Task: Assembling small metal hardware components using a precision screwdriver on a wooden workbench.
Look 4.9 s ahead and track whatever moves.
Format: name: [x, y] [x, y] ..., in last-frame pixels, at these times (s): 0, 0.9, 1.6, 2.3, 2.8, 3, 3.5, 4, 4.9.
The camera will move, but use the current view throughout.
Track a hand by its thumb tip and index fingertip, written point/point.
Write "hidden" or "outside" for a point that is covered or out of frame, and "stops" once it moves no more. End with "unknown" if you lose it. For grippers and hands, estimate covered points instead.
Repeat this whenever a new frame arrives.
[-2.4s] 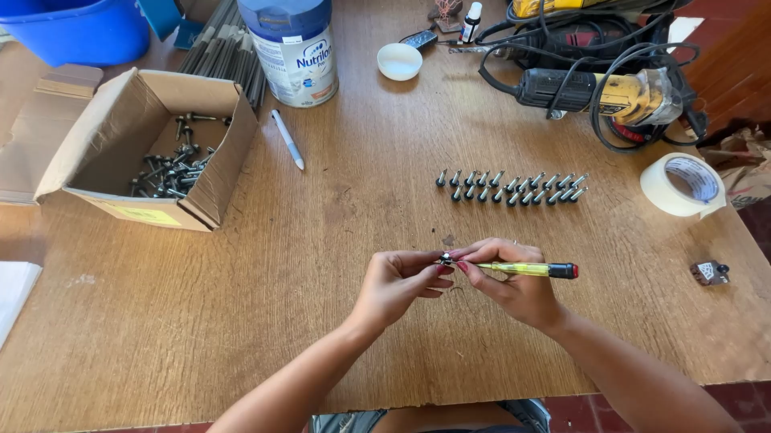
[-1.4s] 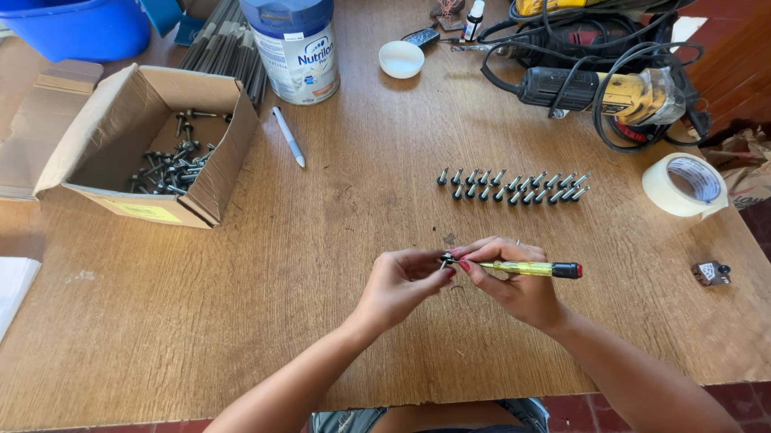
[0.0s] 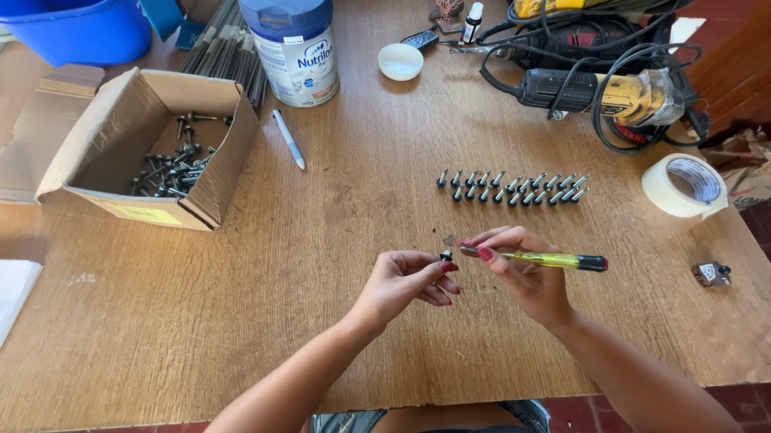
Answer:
yellow precision screwdriver with black and red cap: [538, 259] [520, 298] [517, 297] [519, 303] [512, 307] stops
right hand: [476, 253]/[479, 251] [456, 278]/[465, 275] [455, 273]/[463, 274] [455, 274]/[463, 275] [453, 277]/[462, 280] [454, 276]/[463, 279] [458, 272]/[465, 277] stops

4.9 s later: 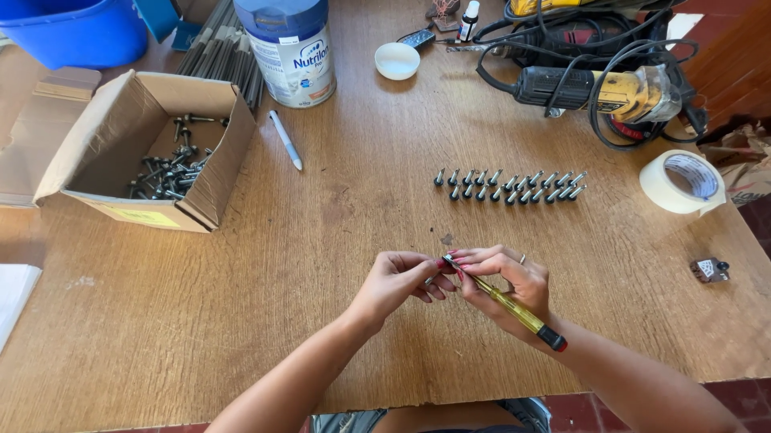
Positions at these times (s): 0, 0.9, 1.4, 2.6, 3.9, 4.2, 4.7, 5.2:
yellow precision screwdriver with black and red cap: [512, 307] [512, 307] [513, 308] [514, 300] [521, 256] [522, 256] [513, 267] [515, 259]
left hand: [440, 265]/[449, 270] [445, 267]/[446, 267] [447, 270]/[445, 271] [440, 270]/[435, 270] [450, 265]/[457, 265] [446, 264]/[460, 268] [451, 276]/[444, 255] [446, 271]/[448, 262]
right hand: [458, 269]/[465, 274] [454, 272]/[461, 277] [453, 275]/[463, 280] [458, 266]/[466, 266] [460, 260]/[459, 255] [461, 262]/[460, 257] [453, 270]/[454, 265] [455, 268]/[456, 264]

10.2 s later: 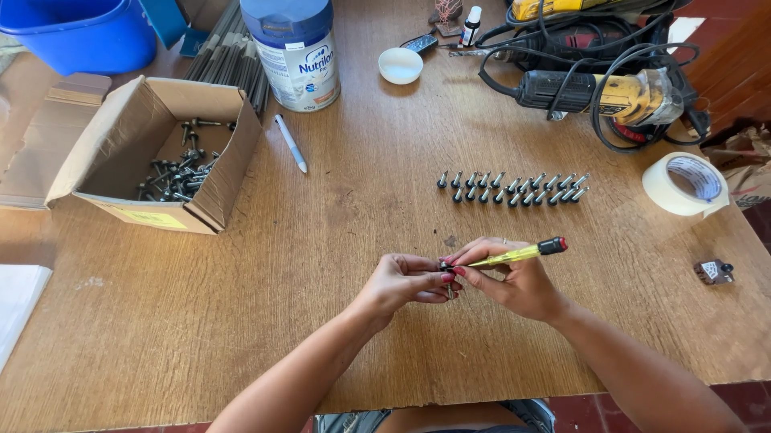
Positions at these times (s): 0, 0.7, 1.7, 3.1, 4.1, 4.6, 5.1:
right hand: [458, 273]/[458, 270] [454, 275]/[452, 270] [459, 268]/[458, 263] [457, 268]/[458, 264] [458, 266]/[458, 264] [465, 259]/[466, 256] [458, 267]/[458, 264]

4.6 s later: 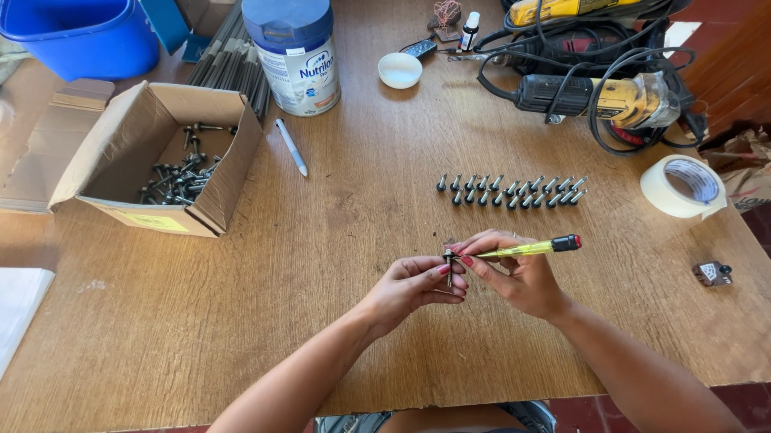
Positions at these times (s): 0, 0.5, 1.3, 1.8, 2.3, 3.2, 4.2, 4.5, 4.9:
yellow precision screwdriver with black and red cap: [522, 250] [513, 262] [521, 252] [495, 279] [489, 292] [482, 307] [485, 319] [483, 311] [495, 285]
metal screw with black washer: [448, 263] [446, 268] [449, 262] [431, 243] [441, 253] [164, 145] hidden hidden hidden
metal screw with black washer: [441, 184] [441, 184] [441, 184] [441, 184] [441, 184] [441, 184] [436, 187] [431, 212] [460, 247]
left hand: [447, 267]/[462, 269] [455, 278]/[453, 276] [446, 268]/[464, 271] [443, 255]/[440, 242] [447, 264]/[447, 248] [170, 152]/[163, 147] [439, 180]/[438, 176] [423, 217]/[428, 207] [449, 256]/[452, 246]
right hand: [464, 261]/[465, 258] [457, 269]/[457, 266] [461, 262]/[464, 259] [462, 262]/[441, 254] [450, 271]/[440, 270] [445, 281]/[439, 275] [443, 297]/[437, 288] [448, 285]/[445, 276] [466, 259]/[465, 244]

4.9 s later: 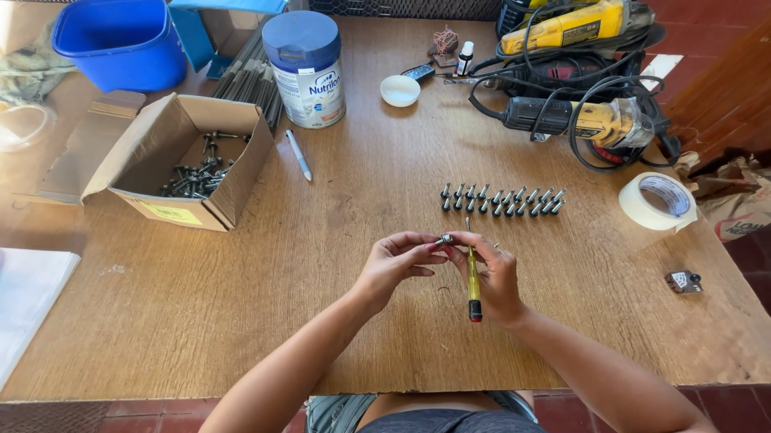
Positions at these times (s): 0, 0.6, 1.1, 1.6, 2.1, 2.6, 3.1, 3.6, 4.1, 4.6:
yellow precision screwdriver with black and red cap: [472, 274] [472, 279] [502, 278] [506, 270] [498, 278] [495, 280] [493, 283] [493, 286] stops
metal screw with black washer: [443, 241] [433, 256] [429, 250] [428, 252] [432, 256] stops
left hand: [433, 248]/[437, 240] [431, 257]/[438, 257] [429, 250]/[435, 249] [428, 252]/[435, 252] [430, 256]/[437, 257] [431, 259]/[438, 261] [432, 259]/[438, 258] [432, 262]/[437, 260] stops
right hand: [448, 251]/[447, 237] [440, 254]/[434, 245] [469, 247]/[461, 227] [446, 258]/[452, 251] [438, 263]/[449, 263] [440, 263]/[449, 265] [439, 263]/[448, 264] [439, 264]/[448, 266] stops

